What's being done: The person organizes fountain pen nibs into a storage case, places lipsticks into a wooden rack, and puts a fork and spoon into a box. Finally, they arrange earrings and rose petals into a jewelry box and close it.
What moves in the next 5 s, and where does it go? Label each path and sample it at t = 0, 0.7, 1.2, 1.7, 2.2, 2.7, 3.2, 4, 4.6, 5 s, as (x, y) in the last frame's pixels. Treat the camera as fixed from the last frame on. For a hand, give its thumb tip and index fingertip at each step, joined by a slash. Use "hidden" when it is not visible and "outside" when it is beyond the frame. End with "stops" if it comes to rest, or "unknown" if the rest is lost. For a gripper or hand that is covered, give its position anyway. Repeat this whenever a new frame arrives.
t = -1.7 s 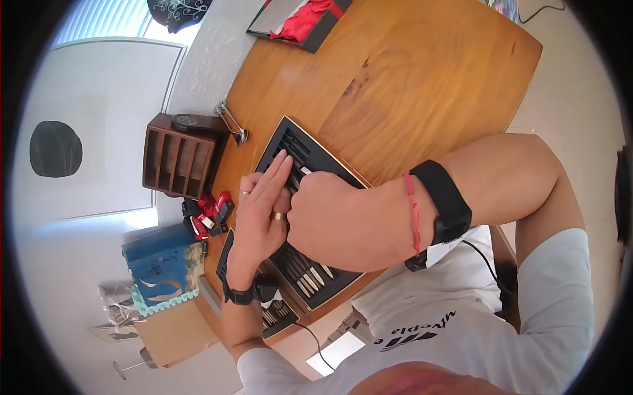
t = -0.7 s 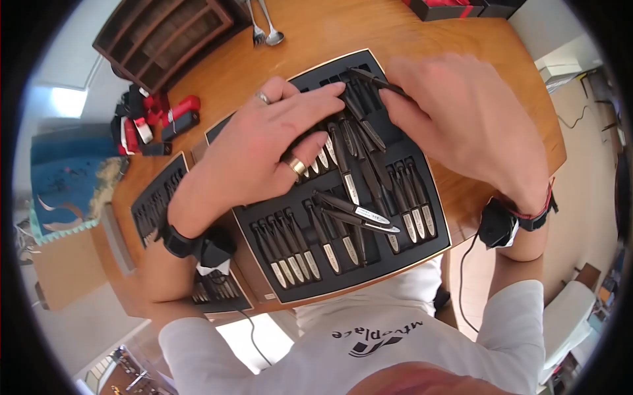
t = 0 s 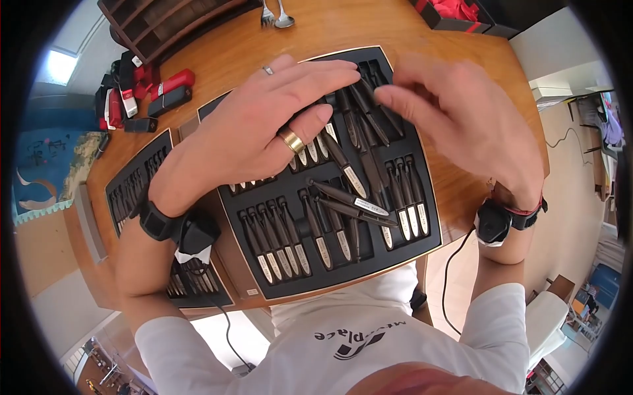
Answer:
dark pen with white label: (384, 108) (379, 114) (368, 118) stops
dark pen with white label: (372, 176) (372, 176) (374, 170) (398, 112) (379, 78) (392, 85) (386, 94) (392, 109) (390, 109) (389, 99)
left hand: (318, 111)/(355, 74) (324, 157)/(344, 118) (323, 164)/(343, 114) (326, 162)/(349, 105) (334, 174)/(366, 100) (338, 175)/(369, 102) (338, 172)/(364, 101) (343, 172)/(366, 95) (343, 170)/(368, 101) (342, 167)/(368, 102)
right hand: (392, 103)/(409, 95) (377, 96)/(388, 91) (387, 156)/(421, 151) (435, 137)/(462, 141) (395, 96)/(430, 109) (409, 94)/(438, 105) (395, 112)/(415, 115) (389, 90)/(395, 85) (388, 85)/(399, 80) (391, 94)/(404, 72)

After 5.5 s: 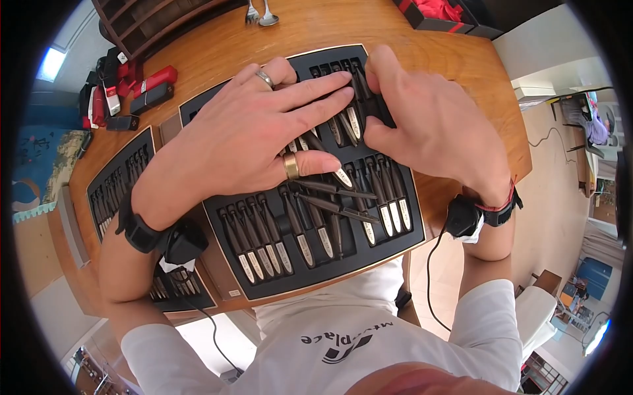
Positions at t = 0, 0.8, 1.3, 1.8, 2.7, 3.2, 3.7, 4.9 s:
dark pen with white label: (368, 94) (367, 90) (372, 98) (372, 94) (363, 78) (365, 81) (363, 85) (368, 104)
right hand: (382, 116)/(386, 82) (383, 108)/(391, 88) (375, 81)/(386, 75) (376, 98)/(386, 75) (379, 92)/(396, 88) (376, 101)/(393, 89) (371, 103)/(387, 94) (353, 76)/(370, 83)

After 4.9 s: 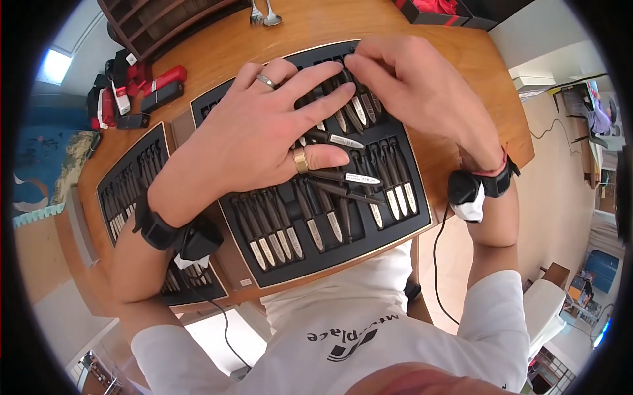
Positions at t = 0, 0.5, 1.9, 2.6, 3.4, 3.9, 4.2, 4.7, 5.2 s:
dark pen with white label: (334, 139) (334, 139) (334, 139) (308, 134) (334, 93) (342, 135) stops
dark pen with white label: (343, 177) (343, 177) (343, 177) (343, 177) (343, 177) (383, 166) (409, 202) (408, 199) (406, 196)
dark pen with white label: (346, 193) (346, 193) (346, 193) (346, 193) (345, 175) (326, 207) (318, 221) (306, 205) (304, 201)
left hand: (335, 158)/(344, 90) (331, 175)/(349, 113) (342, 182)/(356, 98) (275, 125)/(288, 103) (311, 180)/(304, 161) (287, 204)/(304, 184) (289, 200)/(305, 196) (286, 186)/(293, 185) (305, 176)/(309, 171)
right hand: (355, 67)/(371, 73) (350, 53)/(361, 58) (362, 61)/(367, 59) (332, 135)/(343, 118) (367, 108)/(378, 100) (400, 186)/(410, 186) (396, 200)/(408, 207) (343, 229)/(357, 225) (418, 229)/(421, 220)

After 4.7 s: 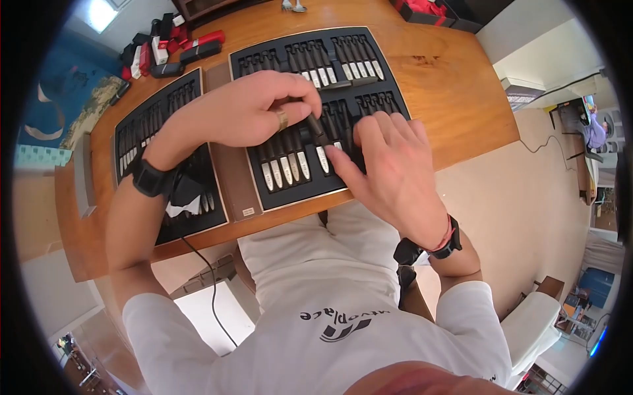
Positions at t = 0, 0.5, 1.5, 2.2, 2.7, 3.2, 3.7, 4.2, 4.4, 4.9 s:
dark pen with white label: (348, 84) (348, 84) hidden (341, 77) (367, 122) (352, 130) (354, 144) (354, 137) (349, 130) (349, 130)
dark pen with white label: (401, 129) (395, 119) (348, 133) (346, 139) stops
dark pen with white label: (318, 130) (317, 124) (330, 145) stops
left hand: (304, 110)/(309, 114) (321, 99)/(324, 99) (324, 143)/(319, 101) (324, 157)/(330, 126) (316, 181)/(330, 118) (302, 176)/(329, 115) (322, 186)/(341, 115) (319, 216)/(346, 133) (318, 244)/(343, 158) (325, 216)/(336, 161)
right hand: (348, 154)/(361, 146) (412, 145)/(415, 138) (331, 101)/(346, 110) (358, 79)/(360, 71) (367, 142)/(376, 140) (362, 150)/(359, 139) (349, 167)/(356, 143) (351, 180)/(362, 163) (354, 185)/(364, 163) (350, 195)/(361, 175)

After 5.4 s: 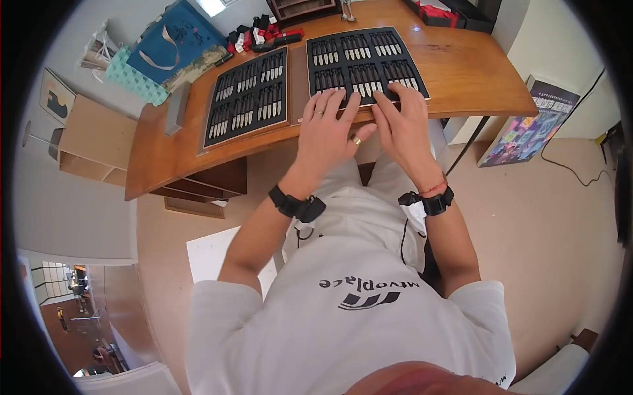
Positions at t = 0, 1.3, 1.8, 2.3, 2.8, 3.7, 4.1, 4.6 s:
left hand: (371, 129)/(358, 97) (298, 128)/(272, 109) (270, 107)/(242, 100) (267, 106)/(243, 98) (260, 106)/(244, 100) (255, 108)/(240, 103) (254, 110)/(241, 105) (253, 112)/(243, 109)
right hand: (376, 109)/(379, 96) (370, 116)/(371, 94) (372, 115)/(372, 94) (372, 115)/(373, 96) (361, 114)/(371, 95) (379, 105)/(393, 90) (309, 113)/(328, 82) (312, 106)/(333, 85)

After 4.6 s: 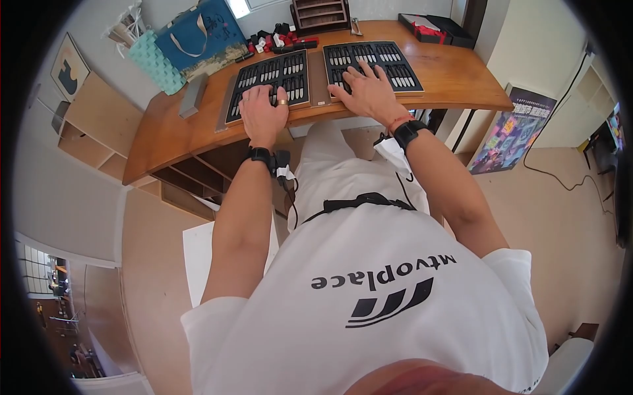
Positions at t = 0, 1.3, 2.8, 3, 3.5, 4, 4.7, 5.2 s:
brown folding pen storage case: (319, 77) (319, 87) (309, 59) (278, 58) (256, 85) (234, 80) (227, 77) (226, 81)
left hand: (281, 90)/(271, 88) (230, 127)/(216, 132) (329, 68)/(289, 64) (286, 69)/(253, 69) (253, 120)/(250, 105) (235, 110)/(232, 95) (214, 109)/(212, 95) (210, 107)/(212, 96)
right hand: (333, 88)/(348, 78) (417, 86)/(419, 88) (341, 36)/(334, 31) (384, 43)/(368, 39) (436, 67)/(411, 71) (441, 71)/(414, 81) (452, 79)/(427, 88) (440, 92)/(429, 100)

